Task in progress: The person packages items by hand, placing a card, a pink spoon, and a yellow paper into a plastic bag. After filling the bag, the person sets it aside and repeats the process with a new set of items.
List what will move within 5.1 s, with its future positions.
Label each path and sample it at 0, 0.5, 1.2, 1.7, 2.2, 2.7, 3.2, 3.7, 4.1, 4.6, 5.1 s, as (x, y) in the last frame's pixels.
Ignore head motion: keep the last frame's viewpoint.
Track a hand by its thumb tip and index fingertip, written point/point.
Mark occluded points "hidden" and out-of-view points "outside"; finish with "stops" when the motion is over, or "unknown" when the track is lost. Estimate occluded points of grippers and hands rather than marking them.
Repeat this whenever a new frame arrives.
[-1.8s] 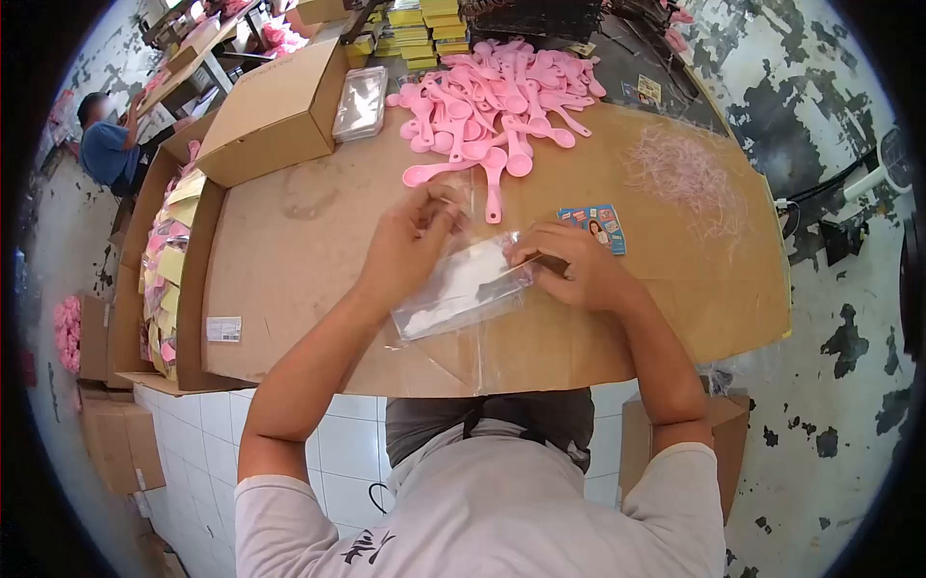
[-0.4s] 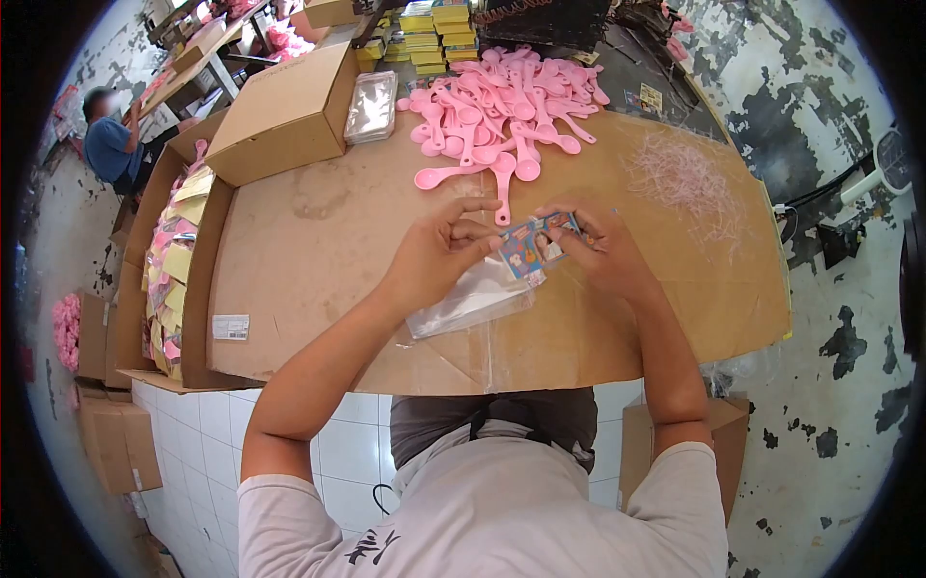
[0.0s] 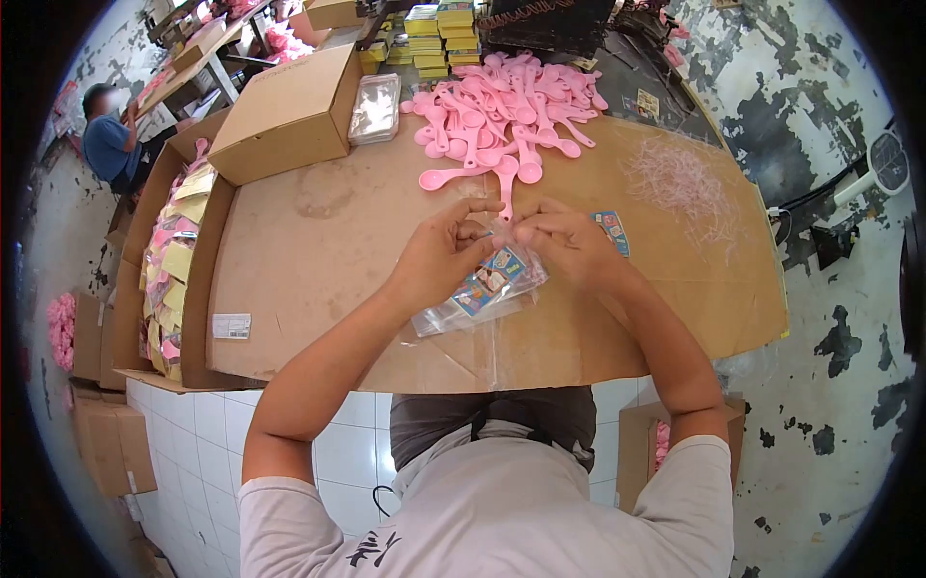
clear plastic bag: (480, 282) (481, 262) (473, 262) (472, 258) (479, 276) (486, 282) (486, 286) (500, 253) (490, 267) (481, 285) (496, 259)
blue picture card with yellow back: (491, 279) (484, 259) (477, 256) (476, 251) (486, 268) (490, 285) (493, 297) (504, 262) (491, 278) (481, 288) (497, 271)
pink plastic spoon: (506, 184) (509, 177) (533, 305) (547, 217) (544, 219) (515, 245) (482, 284) (516, 237) (494, 280) (470, 324) (506, 307)
left hand: (500, 243)/(504, 209) (495, 227)/(493, 188) (490, 221)/(485, 189) (484, 213)/(479, 180) (499, 235)/(503, 207) (509, 247)/(513, 229) (504, 246)/(521, 223) (506, 249)/(516, 198) (496, 229)/(504, 195) (496, 242)/(501, 203) (491, 225)/(497, 199)
right hand: (528, 236)/(516, 225) (522, 195)/(510, 161) (552, 290)/(526, 278) (576, 221)/(568, 214) (570, 205)/(561, 197) (531, 215)/(512, 187) (531, 236)/(520, 230) (537, 212)/(534, 200) (518, 192)/(521, 174) (518, 183)/(523, 169) (723, 196)/(718, 179)

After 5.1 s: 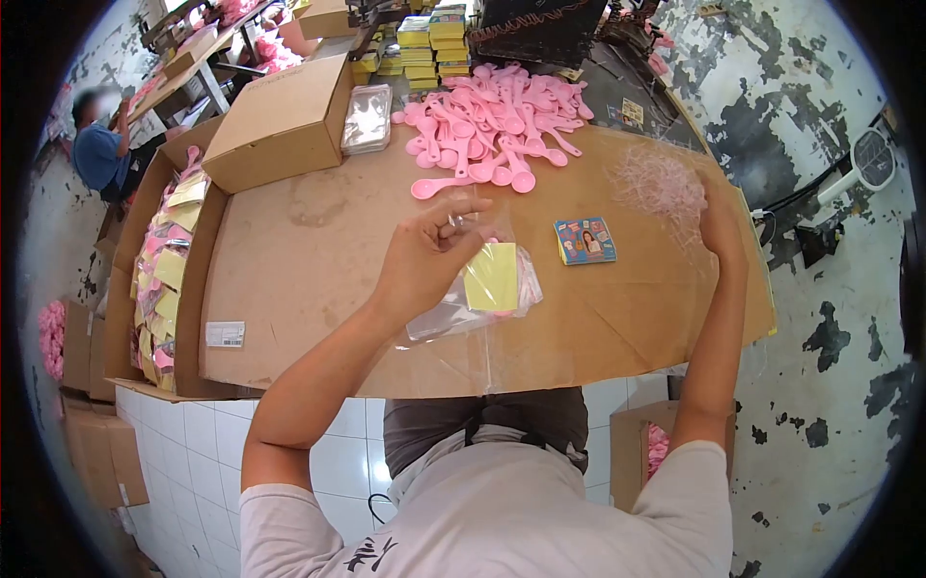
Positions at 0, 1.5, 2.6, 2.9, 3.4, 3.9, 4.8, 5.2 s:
clear plastic bag: (489, 264) (509, 267) (199, 176) hidden hidden hidden hidden hidden
blue picture card with yellow back: (491, 276) (508, 264) (197, 184) hidden hidden hidden hidden hidden
pink plastic spoon: (499, 311) (516, 299) (209, 156) hidden hidden hidden hidden hidden
clear plastic bag: hidden hidden (475, 293) (475, 293) (476, 289) (467, 275) (457, 243) (457, 254)
blue picture card with yellow back: (584, 240) (584, 240) (584, 240) (591, 237) (595, 230) (542, 267) (522, 288) (544, 229)
left hand: (484, 232)/(490, 206) (478, 240)/(492, 225) (219, 231)/(227, 204) (444, 271)/(451, 236) (476, 277)/(474, 260) (482, 265)/(475, 254) (464, 232)/(463, 229) (469, 223)/(472, 222)
right hand: (706, 200)/(701, 183) (536, 229)/(525, 228) (596, 216)/(596, 194) (594, 236)/(590, 215) (599, 218)/(599, 205) (539, 264)/(533, 252) (526, 281)/(515, 269) (543, 221)/(539, 206)

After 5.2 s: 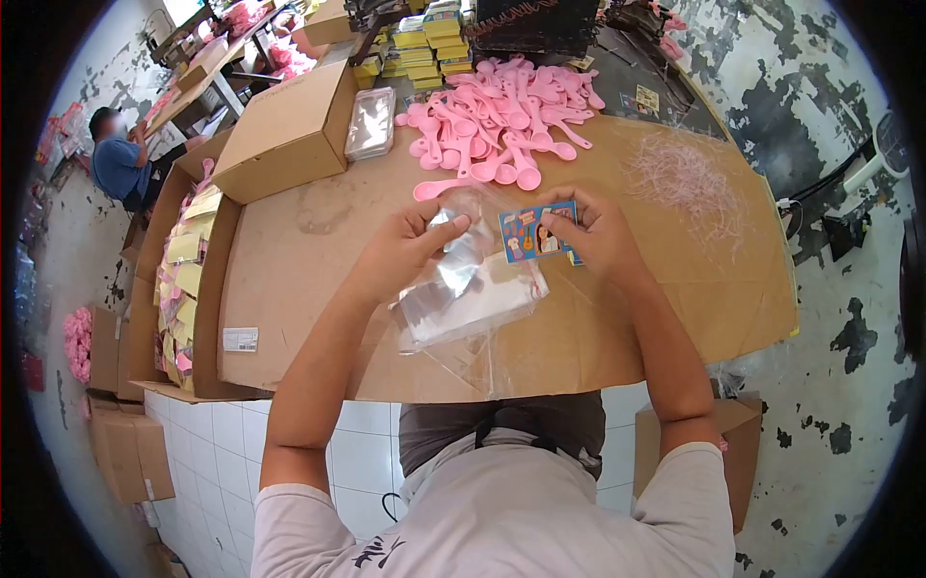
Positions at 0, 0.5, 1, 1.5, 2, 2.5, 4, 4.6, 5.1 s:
clear plastic bag: (451, 260) (456, 279) (467, 278) (468, 275) (467, 269) (475, 292) (472, 298) (489, 270) (478, 291)
blue picture card with yellow back: (538, 231) (533, 230) (505, 235) (472, 269) (472, 267) (482, 283) (484, 300) (495, 268) (481, 292)
pink plastic spoon: (551, 146) (551, 146) (551, 146) (534, 146) (540, 206) (538, 210) (474, 296) (491, 292) (471, 323)
left hand: (464, 227)/(470, 225) (485, 246)/(484, 248) (494, 250)/(499, 241) (484, 237)/(487, 226) (488, 237)/(493, 217) (500, 259)/(508, 239) (489, 254)/(509, 238) (494, 249)/(503, 211) (484, 248)/(486, 206)
right hand: (544, 222)/(540, 205) (541, 224)/(538, 200) (526, 221)/(524, 205) (535, 153)/(524, 133) (538, 176)/(529, 156) (549, 185)/(557, 155) (518, 248)/(500, 239) (512, 224)/(512, 212) (499, 223)/(495, 203)

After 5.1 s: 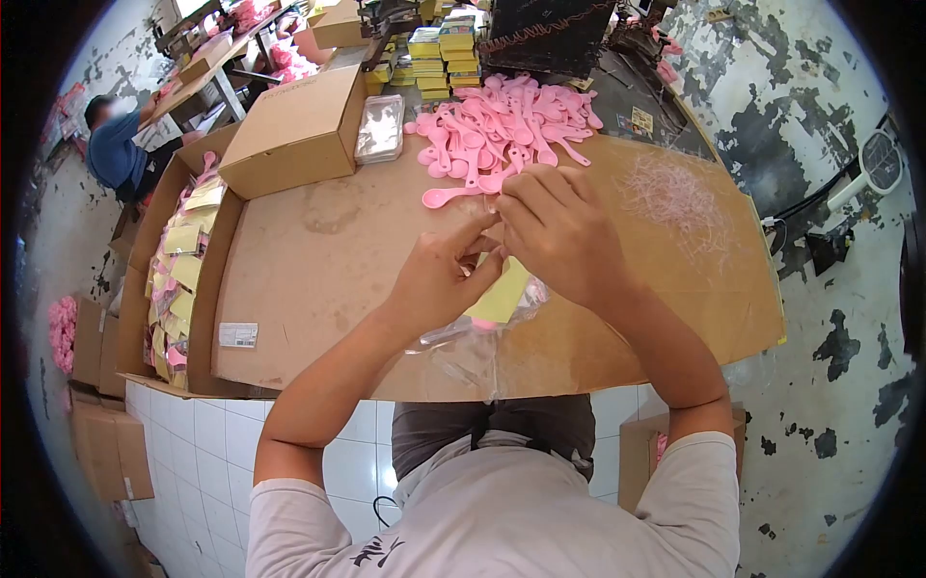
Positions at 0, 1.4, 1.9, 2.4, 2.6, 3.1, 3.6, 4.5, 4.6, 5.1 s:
clear plastic bag: (496, 289) (509, 260) (518, 268) (516, 265) (512, 257) (188, 172) hidden hidden hidden hidden
blue picture card with yellow back: (498, 290) (509, 257) (518, 268) (515, 261) (512, 251) (184, 181) hidden hidden hidden hidden
pink plastic spoon: (485, 321) (516, 293) (521, 304) (520, 302) (518, 292) (197, 151) hidden hidden hidden hidden
clear plastic bag: hidden hidden hidden hidden hidden (476, 299) (483, 297) (471, 271) (475, 283) (472, 291)
blue picture card with yellow back: (592, 247) (592, 247) (592, 247) (592, 247) (592, 247) (592, 247) (614, 248) (561, 241) (566, 230) (567, 235)
left hand: (499, 252)/(501, 213) (490, 228)/(497, 219) (490, 245)/(503, 228) (488, 238)/(499, 224) (494, 231)/(500, 205) (209, 224)/(222, 195) (492, 279)/(483, 262) (488, 237)/(489, 198) (494, 244)/(498, 207) (504, 257)/(507, 234)
right hand: (515, 228)/(514, 209) (529, 232)/(518, 215) (544, 230)/(531, 224) (536, 243)/(524, 218) (533, 249)/(520, 223) (593, 233)/(589, 210) (598, 237)/(600, 225) (552, 242)/(545, 224) (554, 234)/(548, 213) (553, 232)/(546, 216)

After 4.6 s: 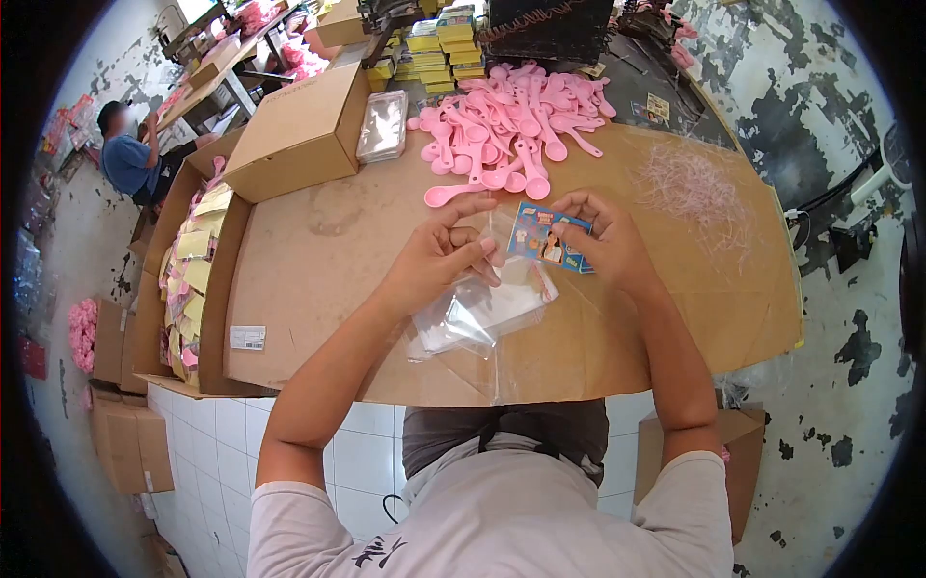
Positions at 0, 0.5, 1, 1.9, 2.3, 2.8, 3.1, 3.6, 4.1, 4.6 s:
clear plastic bag: (475, 286) (473, 294) (481, 306) (487, 287) (487, 293) (495, 288) (488, 290) (521, 229) (490, 275) (482, 281)
blue picture card with yellow back: (550, 238) (549, 246) (535, 271) (467, 301) (460, 295) (492, 294) (468, 308) (459, 278) (421, 326) (405, 330)
pink plastic spoon: (535, 176) (535, 176) (535, 176) (534, 169) (541, 212) (493, 285) (485, 288) (533, 227) hidden hidden
left hand: (491, 246)/(498, 206) (504, 259)/(509, 234) (511, 275)/(519, 244) (498, 252)/(505, 226) (500, 249)/(505, 225) (504, 248)/(513, 241) (499, 254)/(515, 250) (484, 245)/(501, 209) (505, 255)/(505, 219) (497, 253)/(499, 217)
right hand: (558, 233)/(553, 210) (557, 231)/(550, 214) (537, 257)/(527, 239) (520, 159)/(529, 143) (542, 193)/(542, 148) (529, 233)/(519, 213) (522, 250)/(509, 241) (546, 214)/(544, 200) (498, 244)/(494, 227) (504, 249)/(476, 219)

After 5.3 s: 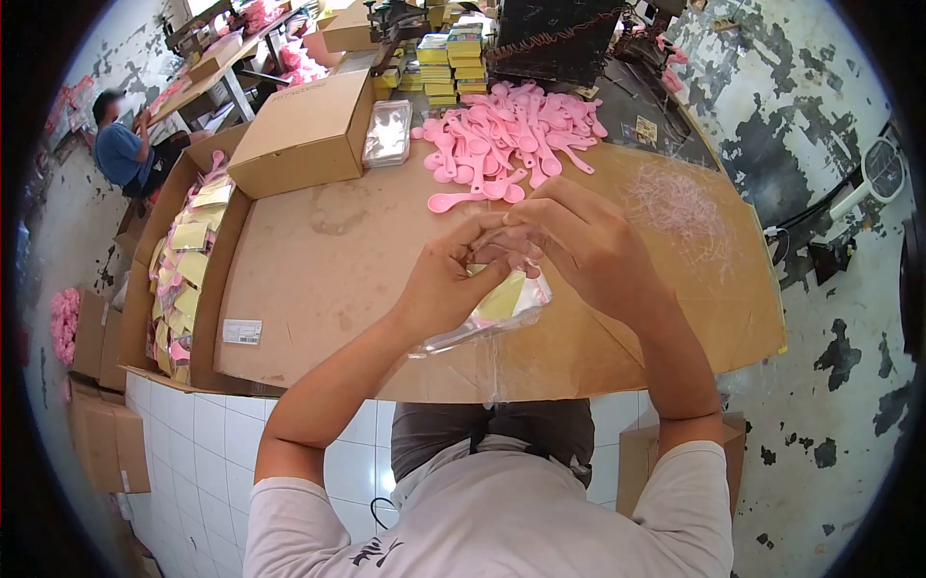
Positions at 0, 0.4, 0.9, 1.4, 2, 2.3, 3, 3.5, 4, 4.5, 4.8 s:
clear plastic bag: (499, 285) (501, 272) (493, 283) (493, 297) (496, 299) (490, 279) (494, 264) (507, 263) (510, 269) stops
blue picture card with yellow back: (499, 293) (504, 283) (493, 289) (495, 300) (496, 303) (490, 284) (493, 272) (507, 265) (510, 269) stops
pink plastic spoon: hidden hidden (485, 320) (469, 330) (467, 333) (476, 315) (493, 306) (505, 300) stops
left hand: (516, 258)/(523, 226) (515, 261)/(525, 221) (510, 249)/(511, 209) (515, 272)/(517, 219) (512, 271)/(509, 218) (503, 249)/(504, 213) (491, 221)/(494, 222) (490, 232)/(492, 221) (490, 236)/(491, 229) (480, 244)/(491, 234) (483, 234)/(489, 230)
right hand: (536, 239)/(516, 209) (537, 217)/(530, 199) (531, 223)/(525, 202) (531, 200)/(535, 185) (520, 233)/(523, 219) (594, 183)/(596, 179) (517, 252)/(510, 240) (522, 237)/(514, 227) (527, 232)/(518, 227) (540, 233)/(527, 231) (535, 239)/(525, 237)

